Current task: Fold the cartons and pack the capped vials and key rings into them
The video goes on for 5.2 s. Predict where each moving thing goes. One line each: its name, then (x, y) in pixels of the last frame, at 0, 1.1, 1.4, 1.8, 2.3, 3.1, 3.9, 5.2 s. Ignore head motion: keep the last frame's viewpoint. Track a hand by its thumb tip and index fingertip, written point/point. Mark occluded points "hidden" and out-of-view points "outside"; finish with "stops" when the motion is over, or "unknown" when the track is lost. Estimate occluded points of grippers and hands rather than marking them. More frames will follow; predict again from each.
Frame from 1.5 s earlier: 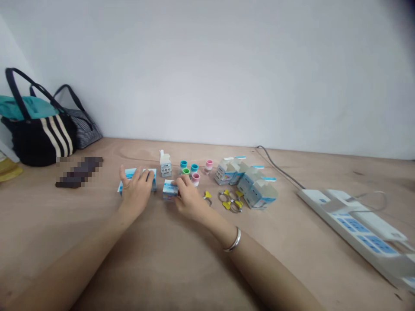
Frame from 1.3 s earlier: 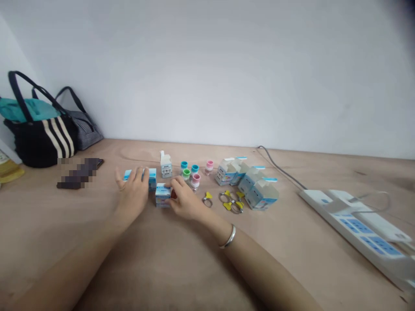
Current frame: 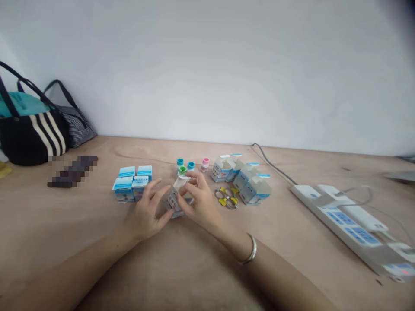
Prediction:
blue and white carton: (178, 199) (174, 207) (172, 207) (175, 208) (176, 209) (178, 210) stops
pink-capped vial: (192, 177) (192, 177) (192, 177) (200, 178) (182, 205) (176, 207) (176, 205) hidden
metal ring with yellow tab: (203, 195) (203, 195) (203, 195) (203, 195) (202, 191) (201, 188) (184, 206) hidden
left hand: (170, 207)/(170, 186) (171, 217)/(172, 205) (172, 216)/(169, 196) (175, 216)/(167, 199) (177, 217)/(167, 202) (176, 217)/(176, 204) (176, 217)/(173, 200) (173, 214)/(178, 208)
right hand: (179, 191)/(180, 194) (187, 201)/(179, 193) (195, 187)/(190, 177) (203, 184)/(206, 183) (182, 208)/(181, 200) (203, 193)/(205, 196) (192, 194)/(194, 193) (183, 218)/(181, 205)

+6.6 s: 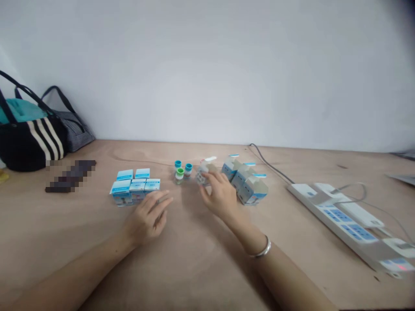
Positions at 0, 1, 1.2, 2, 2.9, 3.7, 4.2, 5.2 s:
blue and white carton: (206, 175) (176, 204) (176, 204) (179, 206) stops
pink-capped vial: (203, 166) (203, 166) (203, 166) (207, 167) (182, 199) (178, 205) (177, 206) hidden
metal ring with yellow tab: (218, 193) (218, 193) (218, 193) (218, 193) (218, 193) (210, 187) (184, 202) hidden
left hand: (162, 210)/(173, 198) (173, 212)/(173, 190) (172, 212)/(175, 194) (172, 214)/(171, 207) (171, 214)/(172, 195) (173, 214)/(179, 204) (173, 214)/(179, 204) (172, 210)/(173, 205)
right hand: (204, 185)/(201, 175) (188, 202)/(181, 197) (188, 204)/(182, 199) (206, 165)/(207, 160) (180, 202)/(179, 192) (208, 188)/(210, 192) (186, 196)/(188, 205) (184, 205)/(184, 199)

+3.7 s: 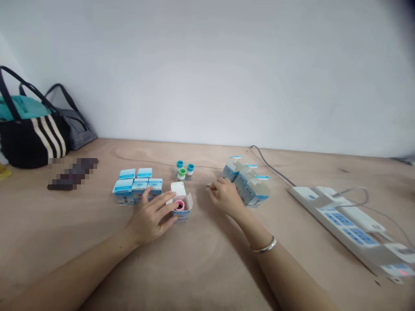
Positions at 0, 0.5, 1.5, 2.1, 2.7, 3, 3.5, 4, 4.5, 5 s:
blue and white carton: (181, 211) (181, 211) (181, 209) (181, 208) (169, 169) (159, 173) (155, 172) stops
blue and white carton: (231, 169) (231, 169) (231, 169) (231, 169) (231, 169) (231, 169) (235, 167) (203, 183) (176, 200) (181, 208)
metal ring with yellow tab: (211, 187) (186, 203) hidden hidden hidden hidden hidden hidden hidden hidden
left hand: (174, 214)/(180, 205) (174, 214)/(180, 204) (173, 210)/(174, 206) (173, 211)/(179, 207) (157, 199)/(160, 180) (153, 196)/(159, 181) (163, 203)/(164, 185) (170, 216)/(178, 201) (173, 211)/(177, 192) (176, 210)/(175, 192)
right hand: (209, 189)/(211, 193) (188, 197)/(189, 205) (186, 205)/(186, 200) (185, 215)/(185, 212) (173, 172)/(167, 162) (165, 174)/(157, 166) (211, 172)/(214, 167) (209, 177)/(205, 176) (182, 209)/(171, 202) (189, 197)/(185, 190)

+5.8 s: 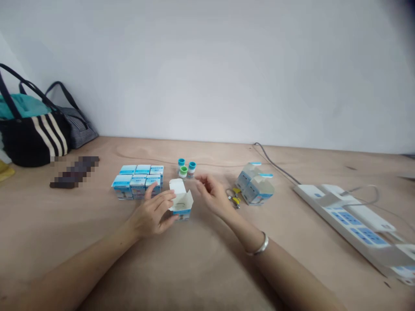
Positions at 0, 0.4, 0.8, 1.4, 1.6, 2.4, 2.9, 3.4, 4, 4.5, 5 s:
blue and white carton: (182, 206) (181, 207) (182, 209) (183, 209) (183, 209) (182, 210) (182, 210) (183, 209) (184, 208) (184, 207) (168, 186)
green-capped vial: (183, 172) (186, 175) (189, 191) (183, 204) (183, 204) (181, 204) (180, 204) (182, 203) hidden hidden hidden
metal ring with yellow tab: hidden hidden hidden hidden (225, 201) (185, 201) (189, 199) (188, 201) hidden hidden hidden
left hand: (175, 213)/(175, 207) (175, 214)/(172, 208) (175, 214)/(172, 205) (175, 214)/(180, 203) (175, 214)/(180, 204) (175, 213)/(179, 204) (176, 213)/(177, 205) (175, 213)/(174, 200) (175, 213)/(172, 202) (174, 212)/(178, 205) (162, 200)/(163, 179)
right hand: (195, 183)/(193, 180) (187, 176)/(186, 175) (198, 194)/(200, 189) (214, 189)/(217, 192) (227, 200)/(234, 200) (188, 200)/(189, 204) (192, 199)/(192, 203) (194, 194)/(190, 192) (188, 208)/(188, 203) (187, 215)/(185, 201) (172, 190)/(173, 178)

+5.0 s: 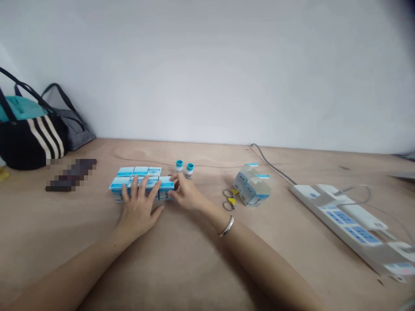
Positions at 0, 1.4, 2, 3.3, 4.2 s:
blue and white carton: (244, 178) (177, 208) (182, 209) (181, 212) (184, 214)
teal-capped vial: (189, 170) (189, 170) (189, 170) (190, 202) (182, 210)
left hand: (160, 202)/(161, 181) (173, 217)/(173, 191) (173, 217)/(176, 201) (173, 220)/(173, 208) (176, 221)/(181, 211)
right hand: (171, 191)/(171, 180) (178, 215)/(171, 199) (191, 207)/(183, 189) (192, 206)/(194, 200) (214, 184)/(214, 187)

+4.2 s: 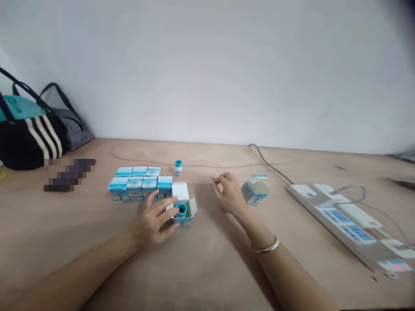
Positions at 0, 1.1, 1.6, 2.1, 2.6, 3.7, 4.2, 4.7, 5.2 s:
blue and white carton: (183, 213) (183, 213) (182, 211) (182, 212) (188, 202) (166, 171) stops
blue and white carton: (255, 191) (255, 191) (255, 191) (255, 191) (255, 191) (213, 188) (195, 187) (175, 202) (177, 206)
left hand: (175, 220)/(180, 211) (175, 220)/(179, 209) (174, 221)/(177, 209) (174, 220)/(172, 208) (171, 211)/(176, 198) (167, 210)/(169, 197) (170, 213)/(175, 197) (172, 213)/(173, 194) (172, 216)/(169, 196)
right hand: (213, 183)/(213, 186) (192, 200)/(195, 191) (186, 208)/(183, 197) (187, 214)/(186, 210) (190, 208)/(192, 199) unknown

